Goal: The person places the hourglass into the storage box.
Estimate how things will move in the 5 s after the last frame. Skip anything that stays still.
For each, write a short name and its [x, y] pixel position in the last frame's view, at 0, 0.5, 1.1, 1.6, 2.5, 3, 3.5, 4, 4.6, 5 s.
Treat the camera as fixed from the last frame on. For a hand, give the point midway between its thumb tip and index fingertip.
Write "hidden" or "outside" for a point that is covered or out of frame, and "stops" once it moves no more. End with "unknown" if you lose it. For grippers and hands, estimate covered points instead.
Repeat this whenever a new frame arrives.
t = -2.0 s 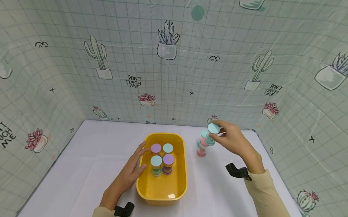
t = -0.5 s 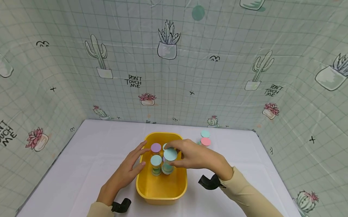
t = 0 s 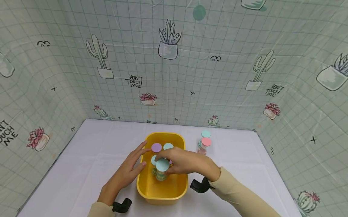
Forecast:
light blue-capped hourglass: [162, 170] [158, 176] [156, 179] [156, 175] stops
right hand: [162, 167] [159, 174] [158, 176] [157, 172] [155, 165] [186, 139] [208, 139] [209, 142] stops

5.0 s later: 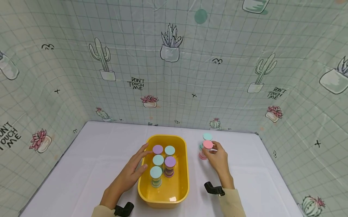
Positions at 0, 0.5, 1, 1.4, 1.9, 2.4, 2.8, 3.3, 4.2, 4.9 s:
pink hourglass: [206, 150] [207, 152] [206, 156] [204, 152] [200, 146] [188, 148] [179, 157] [172, 165] [169, 176] [169, 180]
right hand: [208, 144] [208, 147] [207, 149] [204, 147] [200, 142] [187, 145] [179, 154] [173, 163] [169, 174] [171, 177]

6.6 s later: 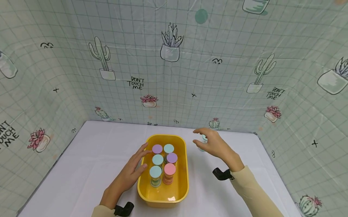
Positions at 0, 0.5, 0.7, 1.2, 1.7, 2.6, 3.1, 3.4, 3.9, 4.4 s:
teal hourglass: [204, 143] [204, 143] [204, 143] [205, 141] [205, 142] [200, 139] [194, 137] [190, 138] [173, 158] [167, 178]
right hand: [194, 137] [203, 134] [204, 134] [204, 134] [205, 136] [198, 134] [193, 133] [189, 135] [172, 154] [166, 173]

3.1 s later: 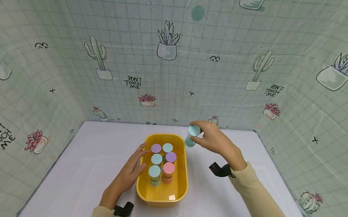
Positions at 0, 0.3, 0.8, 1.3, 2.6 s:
teal hourglass: [192, 136] [188, 137] [170, 157] [165, 178] [163, 192]
right hand: [191, 132] [187, 134] [170, 153] [165, 173] [165, 192]

